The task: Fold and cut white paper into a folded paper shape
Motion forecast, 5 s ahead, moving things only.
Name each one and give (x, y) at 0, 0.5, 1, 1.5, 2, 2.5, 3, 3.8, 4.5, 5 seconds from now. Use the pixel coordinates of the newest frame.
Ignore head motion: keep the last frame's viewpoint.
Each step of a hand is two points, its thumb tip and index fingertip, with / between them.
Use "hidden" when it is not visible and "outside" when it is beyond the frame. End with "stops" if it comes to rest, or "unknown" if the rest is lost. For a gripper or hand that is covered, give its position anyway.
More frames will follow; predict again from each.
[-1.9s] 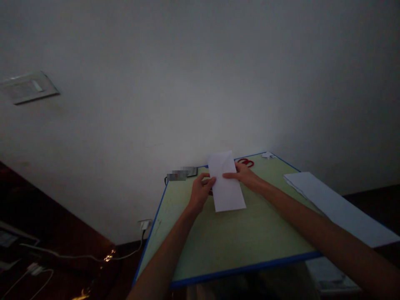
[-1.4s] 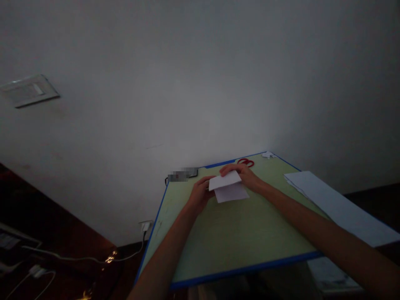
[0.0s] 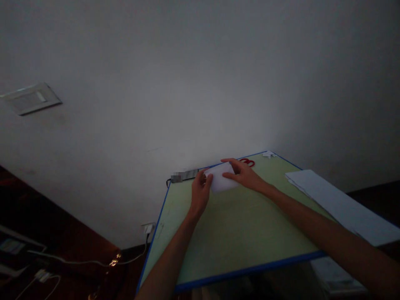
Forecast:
white folded paper: (220, 178) (223, 182) (224, 184) (227, 192) (227, 190) (222, 195) (218, 185) (215, 180) (210, 177) (209, 177)
left hand: (212, 174)/(211, 171) (213, 175)/(211, 173) (212, 175)/(212, 173) (220, 180)/(218, 182) (218, 180)/(217, 183) (216, 179)/(214, 183) (207, 173)/(205, 177) (203, 172)/(201, 176) (198, 172)/(197, 176) (201, 174)/(197, 181)
right hand: (224, 175)/(220, 162) (223, 172)/(220, 167) (224, 171)/(222, 169) (223, 177)/(221, 175) (222, 175)/(224, 176) (223, 188)/(224, 187) (225, 176)/(227, 177) (218, 177)/(218, 178) (217, 176)/(225, 186) (224, 175)/(218, 169)

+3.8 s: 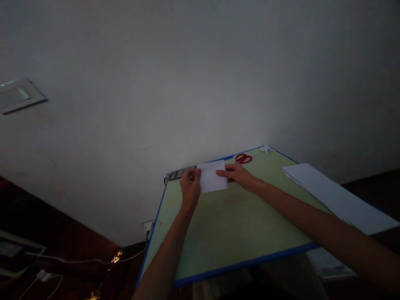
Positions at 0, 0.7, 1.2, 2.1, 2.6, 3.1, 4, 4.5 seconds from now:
white folded paper: (212, 177) (207, 173) (207, 174) (214, 173) (216, 174) (222, 179) (227, 197) (224, 198)
left hand: (200, 169)/(199, 173) (195, 169)/(195, 174) (198, 171)/(195, 178) (203, 169)/(201, 168) (203, 169)/(202, 169) (206, 171)/(205, 173) (215, 176)/(215, 181) (218, 179)/(217, 181)
right hand: (215, 173)/(215, 174) (214, 172)/(222, 183) (221, 171)/(216, 166) (222, 166)/(225, 168) (224, 162)/(224, 163) (228, 160)/(228, 166) (222, 180)/(226, 183) (220, 181)/(221, 184)

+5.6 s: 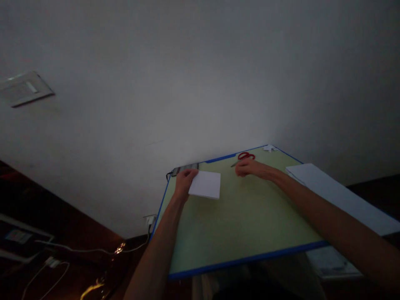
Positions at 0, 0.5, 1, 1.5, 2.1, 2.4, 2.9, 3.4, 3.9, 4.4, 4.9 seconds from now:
white folded paper: (206, 184) (229, 193) (233, 197) (230, 194) (231, 194) (219, 185) (227, 193) (229, 193) (228, 191) (224, 197) (225, 199)
left hand: (202, 171)/(201, 174) (220, 177)/(218, 178) (220, 182)/(221, 183) (218, 182)/(218, 182) (219, 181)/(220, 183) (209, 175)/(209, 176) (218, 179)/(217, 179) (218, 181)/(218, 184) (218, 181)/(217, 184) (218, 182)/(219, 181) (216, 184)/(218, 186)
right hand: (234, 173)/(237, 176) (223, 178)/(222, 179) (225, 181)/(223, 181) (225, 181)/(223, 181) (228, 180)/(228, 181) (241, 173)/(240, 174) (223, 178)/(222, 179) (228, 179)/(225, 180) (238, 172)/(236, 174) (224, 179)/(223, 180) (224, 178)/(223, 180)

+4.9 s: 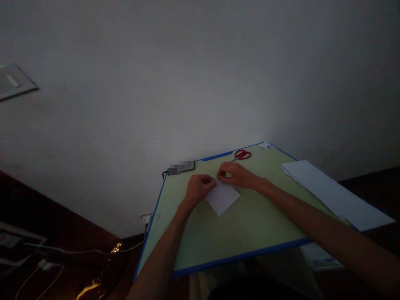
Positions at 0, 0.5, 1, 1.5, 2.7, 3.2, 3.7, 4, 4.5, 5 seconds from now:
white folded paper: (222, 197) (230, 173) (223, 181) (230, 192) (226, 192) (226, 195) (224, 194) (224, 190) (227, 184) (223, 196)
left hand: (213, 182)/(214, 184) (208, 181)/(209, 184) (212, 172)/(211, 171) (217, 181)/(218, 181) (213, 181)/(215, 183) (218, 181)/(219, 183) (218, 181)/(218, 184) (217, 180)/(216, 183) (217, 177)/(215, 180) (218, 180)/(217, 182)
right hand: (220, 176)/(220, 178) (232, 160)/(233, 162) (228, 165)/(227, 165) (221, 179)/(219, 179) (224, 177)/(223, 178) (220, 180)/(219, 181) (228, 178)/(227, 180) (233, 172)/(233, 174) (224, 171)/(225, 172) (217, 179)/(219, 180)

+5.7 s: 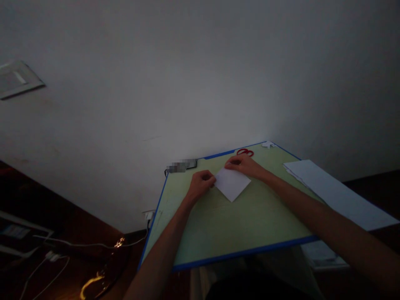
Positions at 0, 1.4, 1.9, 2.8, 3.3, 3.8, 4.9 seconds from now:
white folded paper: (232, 182) (219, 173) (220, 173) (217, 176) (223, 182) (228, 204) (229, 189)
left hand: (214, 179)/(213, 183) (208, 166)/(212, 166) (203, 170)/(196, 164) (204, 169)/(198, 164) (208, 173)/(207, 164) (226, 188)/(226, 185) (223, 179)/(221, 179)
right hand: (225, 167)/(226, 169) (221, 165)/(219, 154) (230, 168)/(226, 162) (226, 170)/(223, 165) (226, 160)/(230, 173) (228, 156)/(224, 178) (234, 146)/(222, 162)

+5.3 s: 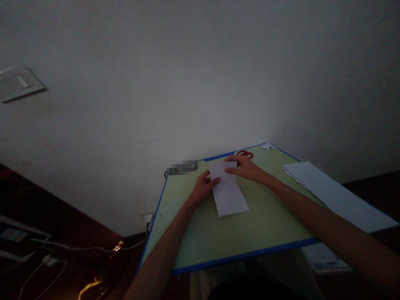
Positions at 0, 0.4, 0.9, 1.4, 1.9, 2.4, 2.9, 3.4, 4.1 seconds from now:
white folded paper: (227, 188) (224, 187) (224, 182) (226, 189) (225, 184) (218, 180) (218, 181) (221, 182) (213, 181)
left hand: (222, 179)/(219, 172) (216, 175)/(215, 174) (210, 175)/(213, 168) (220, 178)/(217, 171) (218, 174)/(215, 165) (215, 171)/(209, 163) (216, 172)/(209, 161) (217, 172)/(209, 157) unknown
right hand: (226, 171)/(223, 164) (225, 171)/(219, 171) (223, 173)/(218, 163) (223, 176)/(217, 161) (222, 169)/(216, 160) (220, 168)/(214, 164) (218, 169)/(214, 167) (219, 168)/(215, 167) (219, 167)/(218, 169)

